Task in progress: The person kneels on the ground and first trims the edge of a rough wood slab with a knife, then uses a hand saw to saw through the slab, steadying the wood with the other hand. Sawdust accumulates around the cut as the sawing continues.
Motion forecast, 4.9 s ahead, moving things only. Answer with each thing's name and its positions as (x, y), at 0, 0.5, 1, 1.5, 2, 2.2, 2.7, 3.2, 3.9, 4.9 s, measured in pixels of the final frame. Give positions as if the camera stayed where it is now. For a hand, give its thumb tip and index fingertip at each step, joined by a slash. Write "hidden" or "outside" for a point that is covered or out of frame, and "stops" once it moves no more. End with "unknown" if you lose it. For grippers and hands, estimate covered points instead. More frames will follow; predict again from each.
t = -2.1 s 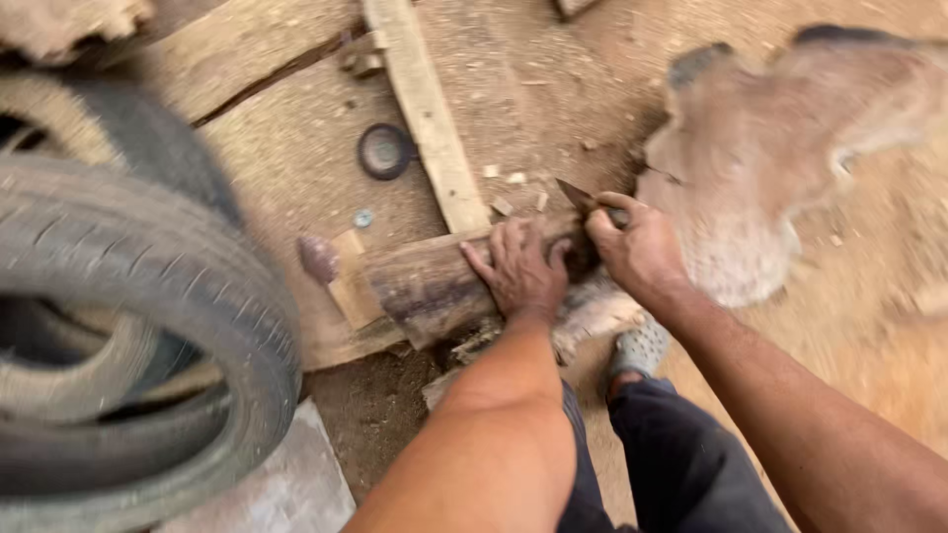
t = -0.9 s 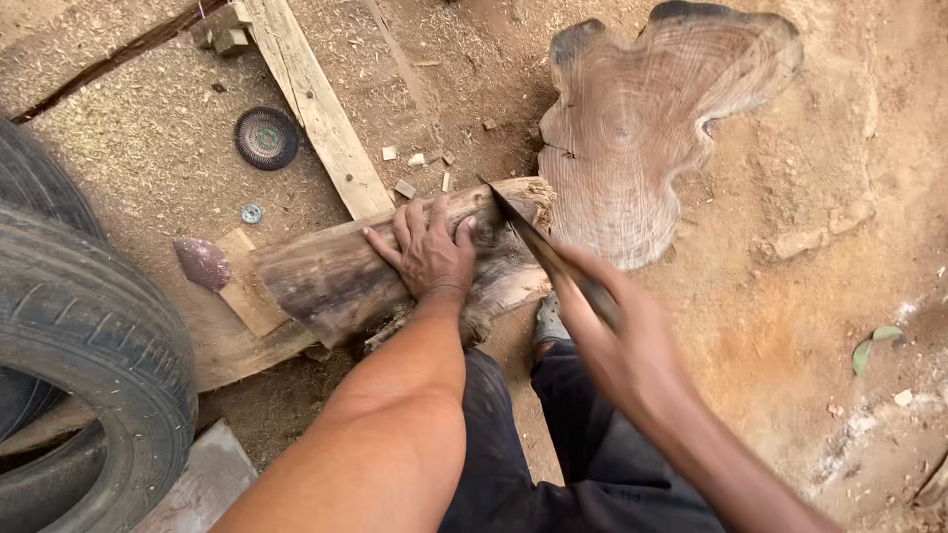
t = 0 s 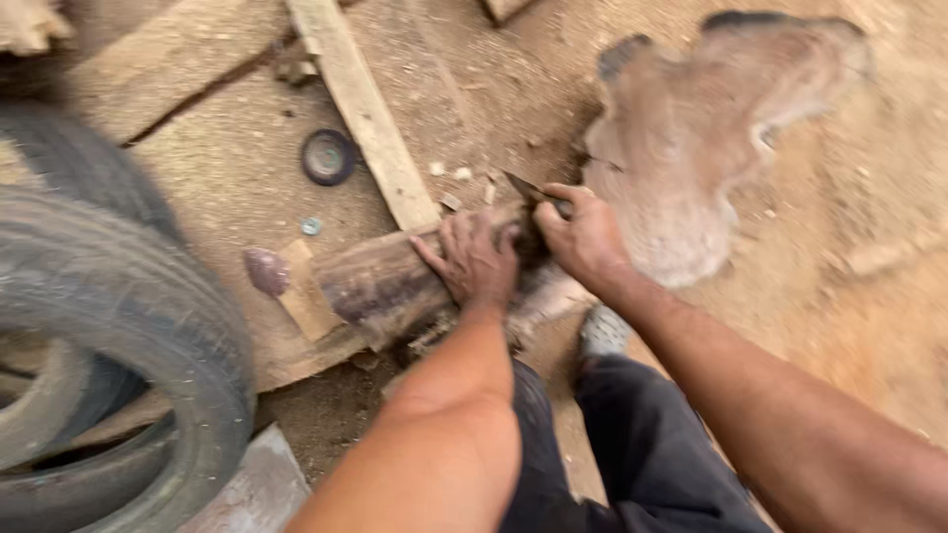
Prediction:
hand saw with wooden handle: (536, 197) (545, 202) (534, 192) (531, 190) (543, 205) (579, 254) (575, 240) (560, 222) (621, 294) (616, 293)
right hand: (541, 203)/(547, 188) (556, 225)/(554, 207) (541, 209)/(547, 192) (538, 203)/(544, 187) (547, 214)/(548, 197) (599, 291)/(602, 258) (603, 291)/(602, 259) (579, 254)/(581, 229) (649, 329)/(641, 296) (645, 335)/(637, 299)

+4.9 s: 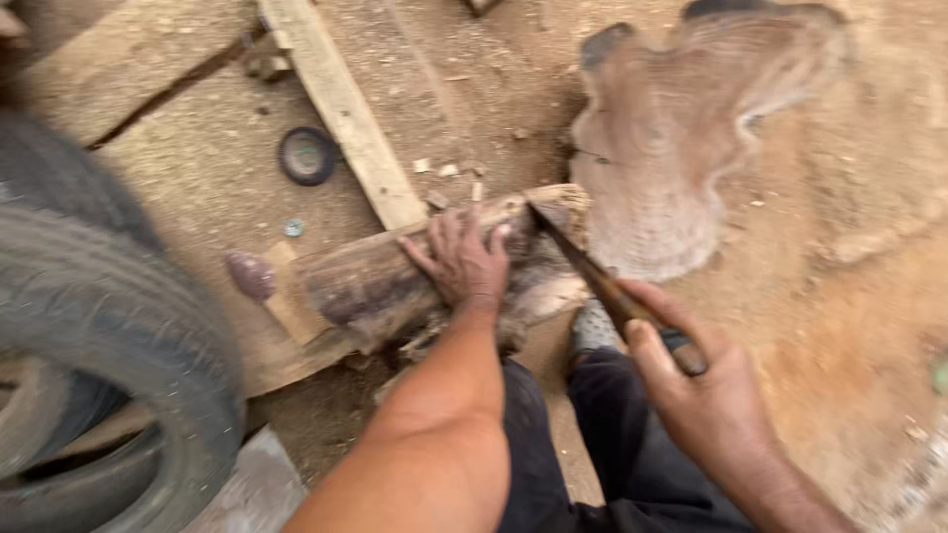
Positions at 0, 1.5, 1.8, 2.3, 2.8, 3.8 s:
hand saw with wooden handle: (607, 290) (618, 300) (519, 187) (514, 181) stops
right hand: (637, 333)/(628, 296) (654, 343)/(644, 302) (527, 194)/(528, 180) (525, 191)/(528, 179) (518, 183)/(522, 173) (527, 193)/(532, 181)

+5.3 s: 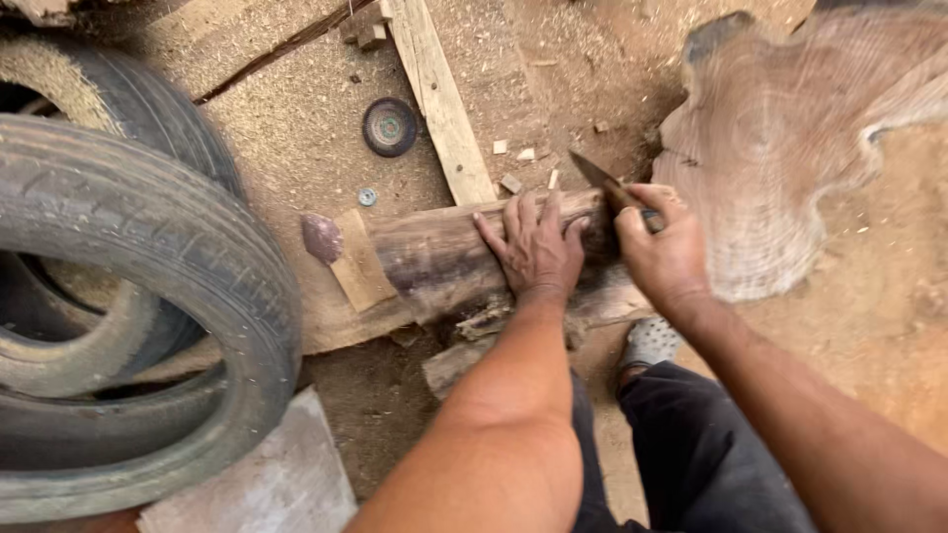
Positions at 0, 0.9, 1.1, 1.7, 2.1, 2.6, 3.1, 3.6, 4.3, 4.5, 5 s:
hand saw with wooden handle: (615, 192) (649, 245) (649, 245) (649, 245) (649, 245) (619, 193) (702, 297) (638, 224) (641, 228) (635, 216) (637, 220)
right hand: (634, 214)/(636, 194) (733, 471)/(761, 435) outside/(760, 521) (725, 513)/(750, 509) (708, 422)/(743, 387) (619, 208)/(633, 187) (736, 352)/(743, 312) (642, 253)/(647, 225) (640, 253)/(652, 218) (630, 236)/(641, 207) (636, 244)/(646, 219)

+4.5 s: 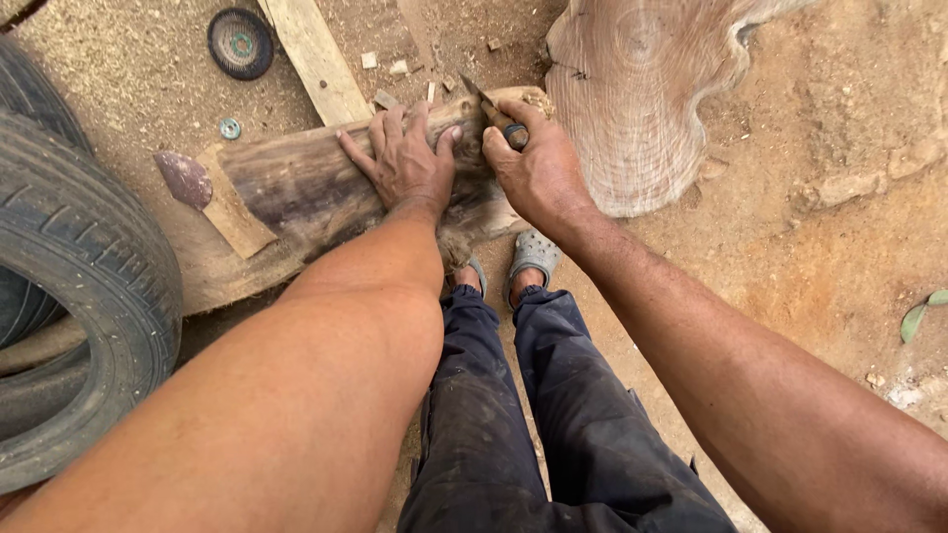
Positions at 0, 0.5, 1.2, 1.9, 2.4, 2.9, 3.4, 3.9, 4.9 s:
hand saw with wooden handle: (495, 114) (493, 116) (496, 103) (481, 87) (475, 81) (485, 87) (489, 92) (498, 108) (523, 150)
left hand: (451, 135)/(423, 104) (457, 140)/(424, 107) (459, 144)/(428, 112) (461, 140)/(430, 112) (450, 94)/(431, 102) (446, 99)/(436, 129) stops
right hand: (490, 135)/(503, 107) (492, 140)/(506, 117) (507, 127)/(517, 107) (484, 98)/(498, 85) (474, 79)/(491, 80) (475, 95)/(491, 80) (496, 102)/(500, 87) (508, 126)/(514, 108) (532, 159)/(532, 130)

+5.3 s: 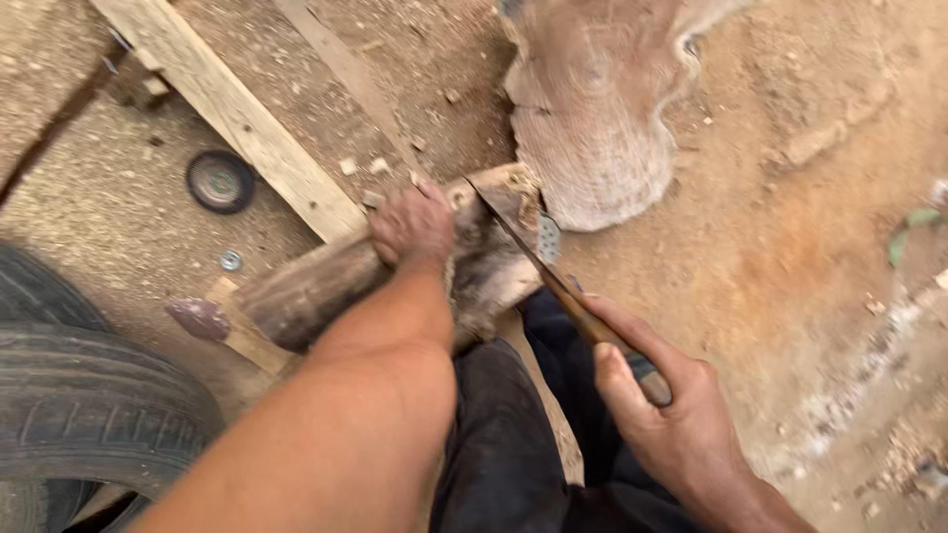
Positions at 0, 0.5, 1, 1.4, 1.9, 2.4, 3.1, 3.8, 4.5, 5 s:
hand saw with wooden handle: (563, 293) (575, 302) (564, 280) (512, 229) (505, 227) (501, 219) (558, 282) (467, 178) (524, 254) (532, 251)
left hand: (429, 183)/(428, 222) (431, 178)/(425, 208) (430, 179)/(426, 215) (424, 178)/(424, 208) (426, 181)/(425, 218) (424, 174)/(421, 201) (428, 176)/(426, 218) (418, 168)/(417, 205) (428, 181)/(426, 215) (412, 171)/(418, 208)
right hand: (607, 350)/(598, 310) (622, 361)/(605, 314) (598, 332)/(586, 275) (536, 260)/(536, 231) (523, 250)/(522, 218) (533, 254)/(532, 228) (601, 324)/(590, 287) (486, 192)/(483, 171) (549, 292)/(546, 254) (560, 293)/(554, 257)

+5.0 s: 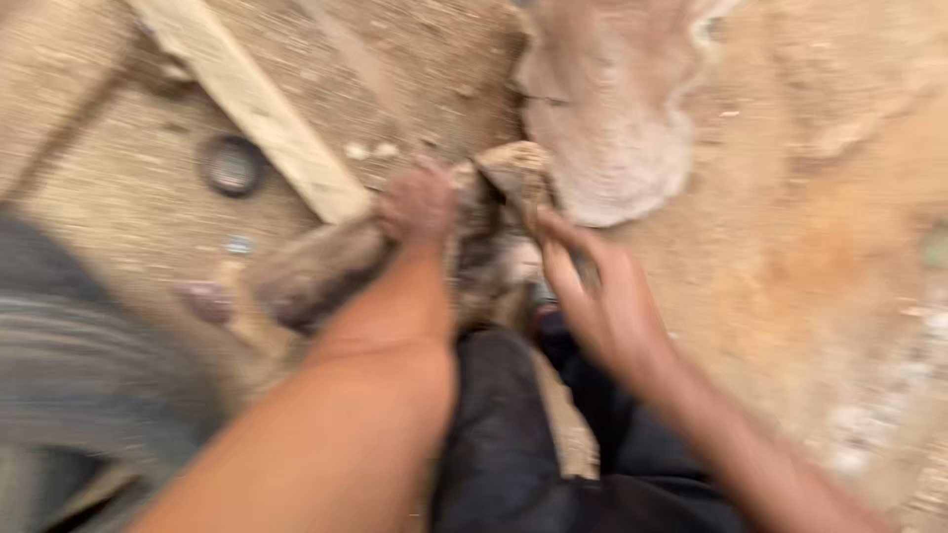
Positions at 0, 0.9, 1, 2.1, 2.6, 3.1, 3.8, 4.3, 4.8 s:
hand saw with wooden handle: (533, 222) (475, 160) (515, 212) (557, 259) (550, 256) (554, 255) (518, 207) (557, 249) (558, 252)
left hand: (416, 154)/(424, 194) (423, 157)/(418, 190) (428, 164)/(427, 200) (430, 170)/(433, 203) (441, 171)/(439, 204) (435, 165)/(432, 207) stops
right hand: (561, 264)/(557, 230) (496, 189)/(493, 165) (532, 252)/(533, 217) (581, 321)/(577, 268) (587, 319)/(582, 275) (591, 322)/(588, 278) (546, 243)/(539, 212) (585, 290)/(574, 254) (578, 282)/(567, 246)

